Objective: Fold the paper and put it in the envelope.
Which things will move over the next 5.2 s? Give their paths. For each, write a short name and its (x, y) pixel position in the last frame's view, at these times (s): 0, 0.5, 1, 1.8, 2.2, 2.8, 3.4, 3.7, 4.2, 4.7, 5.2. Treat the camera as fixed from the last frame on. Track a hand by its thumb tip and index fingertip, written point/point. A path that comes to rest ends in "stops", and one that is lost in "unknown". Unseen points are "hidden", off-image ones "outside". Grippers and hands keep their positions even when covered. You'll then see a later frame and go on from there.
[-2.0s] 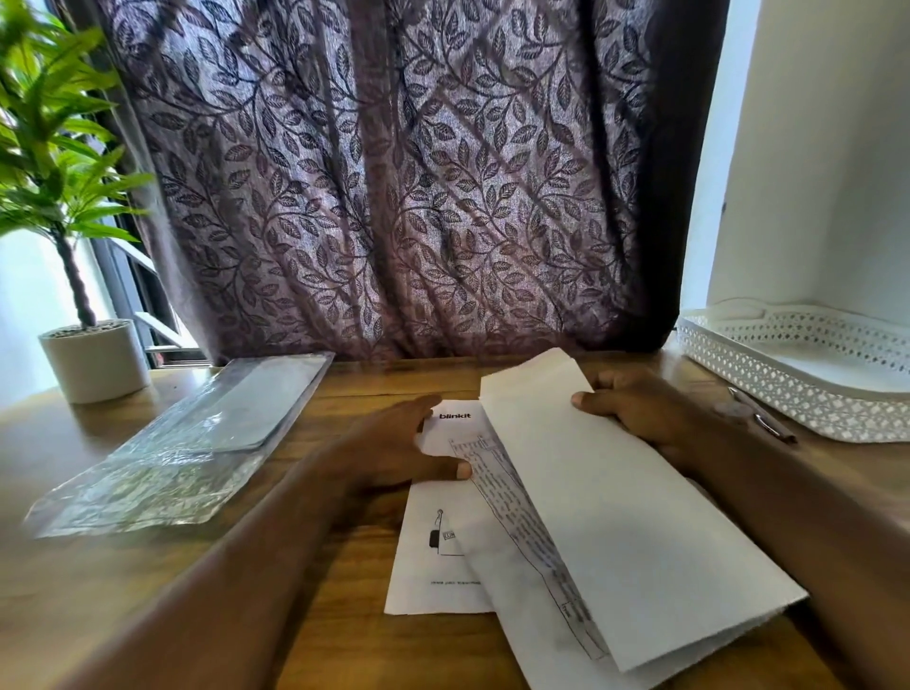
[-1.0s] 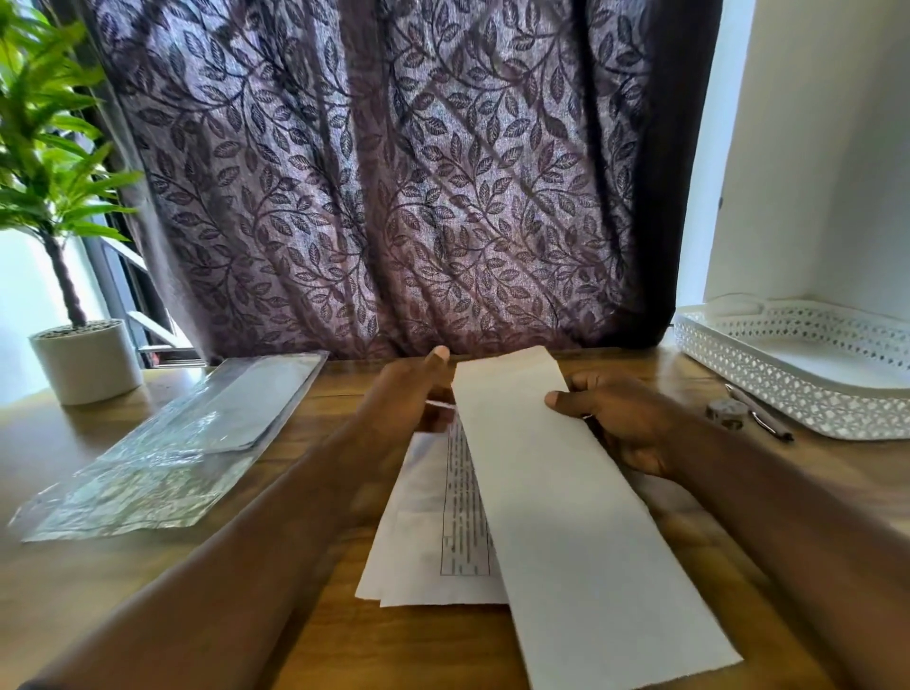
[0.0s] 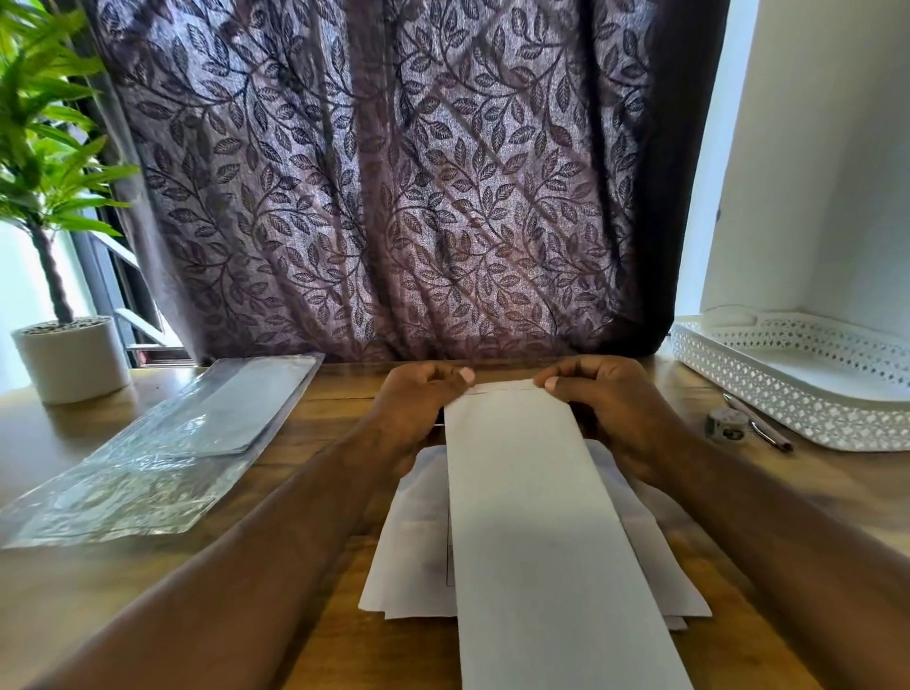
white envelope: (540, 519) (560, 523) (507, 528) (471, 492) (457, 338) (517, 423) (513, 427) (501, 474) (549, 501) stops
small roll of stamps: (727, 425) (727, 425) (727, 425) (727, 425) (727, 425) (727, 425) (727, 425) (727, 425) (727, 425) (727, 425) (651, 400)
left hand: (473, 370)/(476, 387) (484, 410)/(482, 412) (489, 411)/(484, 412) (487, 400)/(497, 397) (413, 301)/(446, 291) (357, 350)/(385, 375) (388, 375)/(393, 376) (376, 424)/(372, 429) (379, 412)/(364, 413) (611, 433)/(593, 434) (621, 418)/(605, 385)
right hand: (549, 386)/(538, 384) (519, 397)/(513, 401) (525, 424)/(530, 428) (566, 365)/(555, 374) (506, 375)/(472, 418) (598, 391)/(578, 384) (598, 391)/(583, 388) (593, 428)/(582, 421) (598, 415)/(601, 421) (736, 426)/(730, 406) (667, 435)/(658, 406)

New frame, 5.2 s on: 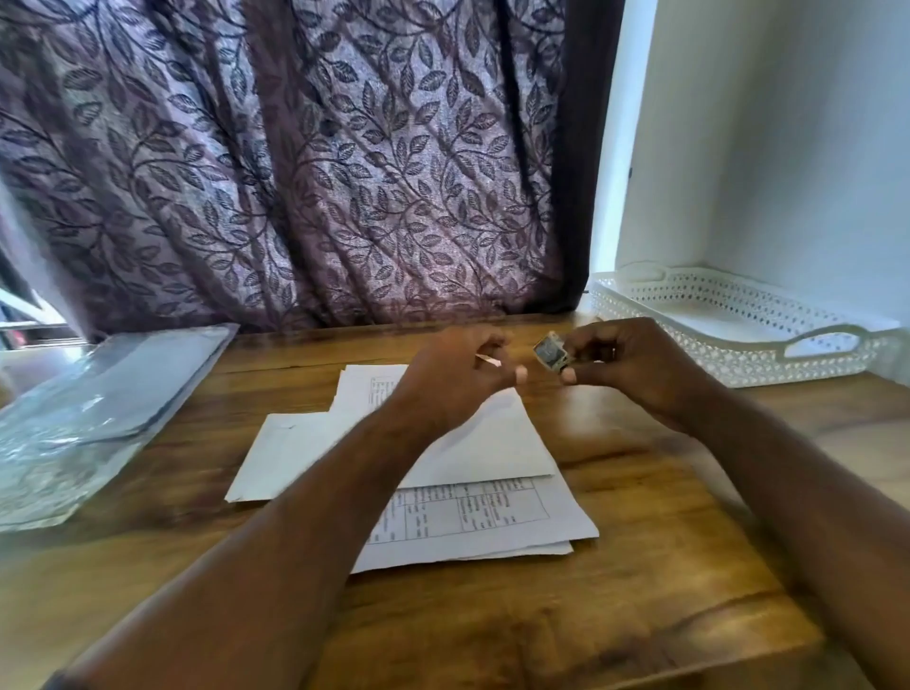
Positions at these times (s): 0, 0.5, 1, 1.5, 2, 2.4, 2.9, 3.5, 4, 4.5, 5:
small roll of stamps: (553, 351) (527, 346) (522, 332) (522, 336) (520, 341) (521, 342) (518, 340) (542, 349) (597, 357) (612, 369) (612, 369)
single postage stamp: hidden hidden hidden hidden hidden hidden hidden (513, 352) (501, 362) (530, 344) (538, 369)
left hand: (525, 370)/(512, 339) (521, 362)/(521, 326) (537, 350)/(519, 314) (527, 343)/(514, 333) (508, 341)/(505, 346) (511, 335)/(507, 335) (506, 341)/(500, 343) (501, 359)/(495, 358) (500, 360)/(491, 367) (512, 347)/(478, 346) (500, 369)/(492, 355)
right hand: (568, 383)/(560, 357) (540, 380)/(541, 360) (529, 357)/(534, 346) (528, 363)/(532, 351) (518, 364)/(527, 357) (518, 357)/(532, 354) (525, 357)/(532, 347) (547, 363)/(545, 337) (591, 372)/(596, 348) (598, 332)/(606, 335) (544, 367)/(549, 380)

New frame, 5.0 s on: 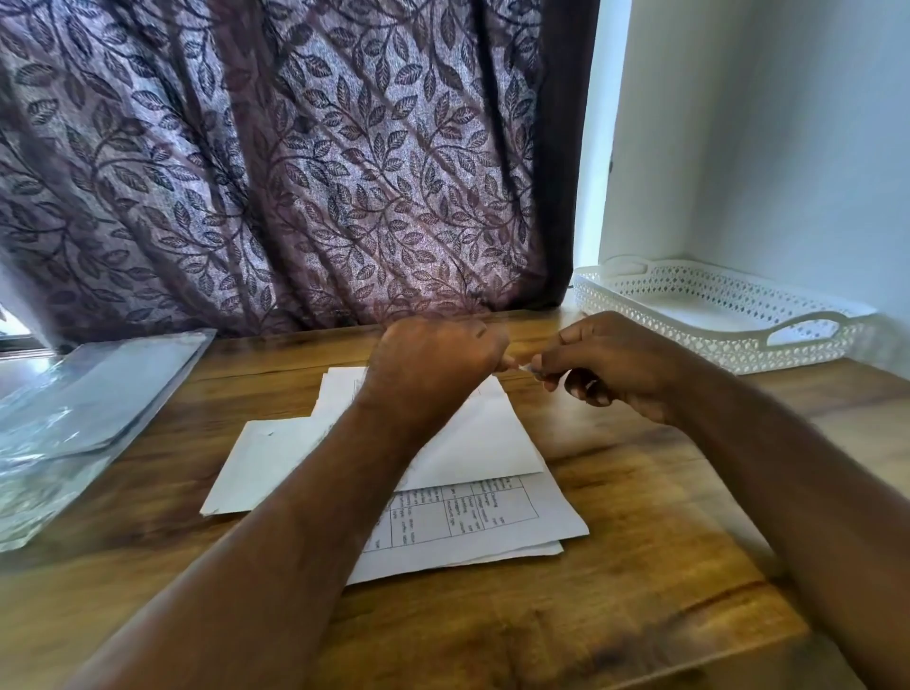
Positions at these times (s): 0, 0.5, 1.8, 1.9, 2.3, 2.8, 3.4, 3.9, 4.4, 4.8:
white envelope: (424, 455) (424, 455) (424, 455) (424, 455) (424, 455) (424, 455) (424, 455) (424, 455) (424, 455) (375, 441)
single postage stamp: (528, 367) (516, 372) (484, 406) (483, 406) (481, 405) (487, 408) (487, 408) (489, 407) (486, 405) (483, 398)
left hand: (489, 368)/(481, 354) (481, 427)/(466, 391) (482, 440)/(460, 396) (482, 440)/(460, 395) (483, 436)/(483, 381) (479, 436)/(477, 399) (479, 439)/(483, 413) (480, 440)/(491, 417) (457, 432)/(435, 389) (448, 426)/(438, 384)
right hand: (534, 365)/(539, 378) (523, 383)/(528, 398) (475, 399)/(505, 399) (474, 401)/(504, 399) (477, 402)/(509, 397) (488, 402)/(512, 393) (491, 407)/(510, 393) (479, 406)/(516, 395) (500, 385)/(497, 378) (489, 410)/(488, 387)

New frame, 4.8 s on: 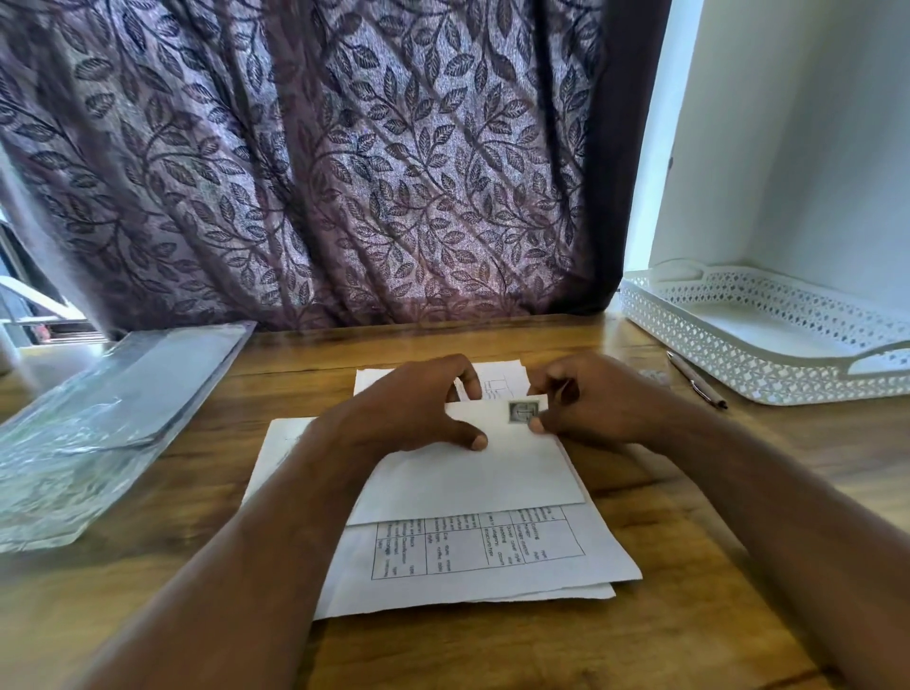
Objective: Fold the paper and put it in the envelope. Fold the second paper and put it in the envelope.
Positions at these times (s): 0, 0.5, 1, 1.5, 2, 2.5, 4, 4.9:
white envelope: (412, 461) (450, 410) (484, 353) (522, 353) (818, 286) (786, 313) (824, 337) hidden
printed sheet with a table: (466, 526) (466, 526) (466, 526) (466, 526) (466, 526) (466, 526) (466, 526) (445, 466)
single postage stamp: (523, 413) (548, 362) (589, 332) (638, 340) outside hidden hidden hidden
left hand: (486, 441)/(476, 395) (434, 334)/(447, 312) (366, 328)/(375, 321) (391, 316)/(397, 329) (625, 323)/(641, 336) (756, 415)/(771, 422) (689, 364)/(690, 363) (393, 425)/(373, 360)
right hand: (529, 426)/(529, 401) (556, 369)/(551, 369) (594, 340)/(591, 341) (653, 352)/(645, 356) outside (860, 308)/(860, 300) (730, 372)/(715, 373) (504, 392)/(512, 360)

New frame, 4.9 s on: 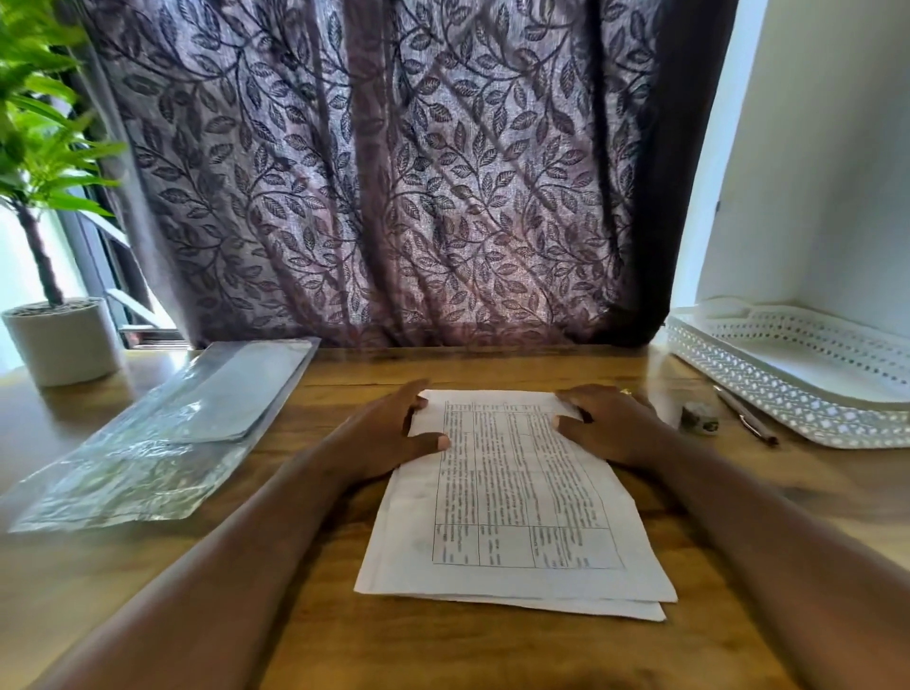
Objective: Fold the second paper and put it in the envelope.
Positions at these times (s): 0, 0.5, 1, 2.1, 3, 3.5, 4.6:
left hand: (451, 440)/(432, 380) (451, 438)/(432, 384) (451, 438)/(435, 387) (425, 387)/(410, 348) (402, 381)/(418, 379) (422, 389)/(425, 390) (441, 385)/(441, 383)
right hand: (552, 416)/(559, 387) (552, 414)/(561, 379) (575, 400)/(586, 390) (586, 367)/(582, 368) (576, 381)/(554, 382) (558, 385)/(548, 372) (537, 387)/(548, 401)

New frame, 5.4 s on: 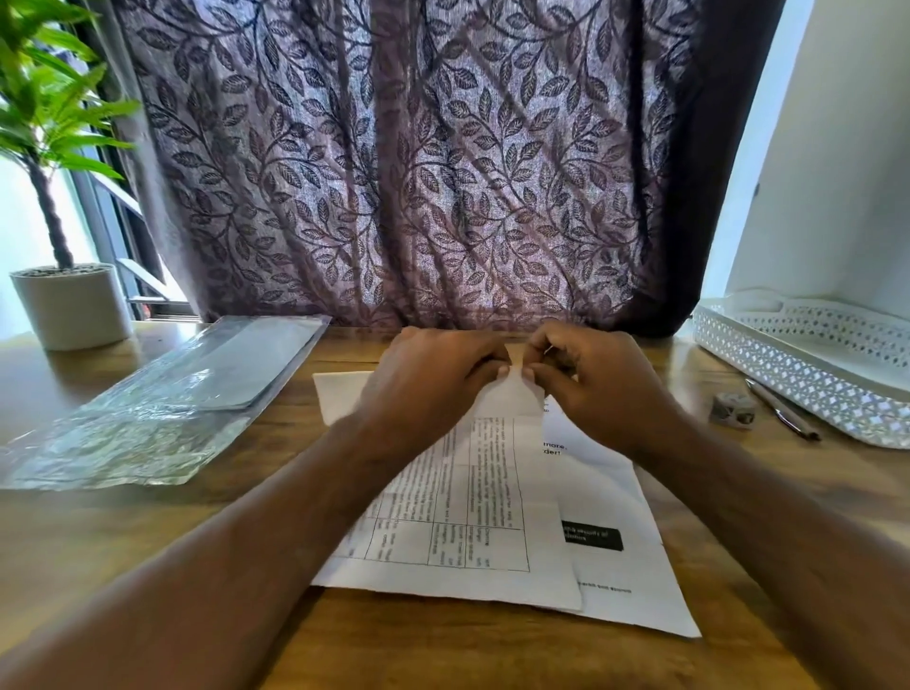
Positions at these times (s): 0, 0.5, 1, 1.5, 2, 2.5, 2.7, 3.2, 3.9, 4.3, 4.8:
printed sheet with a table: (455, 467) (493, 435) (498, 436) (515, 418) (499, 414) (508, 428) (503, 435) (496, 442) (510, 448) (493, 441) (464, 451)
left hand: (503, 356)/(503, 358) (433, 342)/(431, 352) (408, 332)/(409, 346) (440, 350)/(447, 350) (420, 339)/(431, 324) (415, 325)/(435, 347) (433, 370)/(440, 355) (457, 374)/(455, 375) (480, 369)/(479, 368) (460, 369)/(458, 363) (512, 368)/(506, 366)
right hand: (524, 368)/(529, 369) (584, 358)/(586, 361) (591, 359)/(590, 354) (599, 352)/(592, 337) (587, 361)/(575, 341) (602, 352)/(570, 366) (579, 380)/(570, 360) (563, 365)/(556, 362) (514, 372)/(518, 384) (572, 375)/(569, 386) (519, 365)/(521, 363)

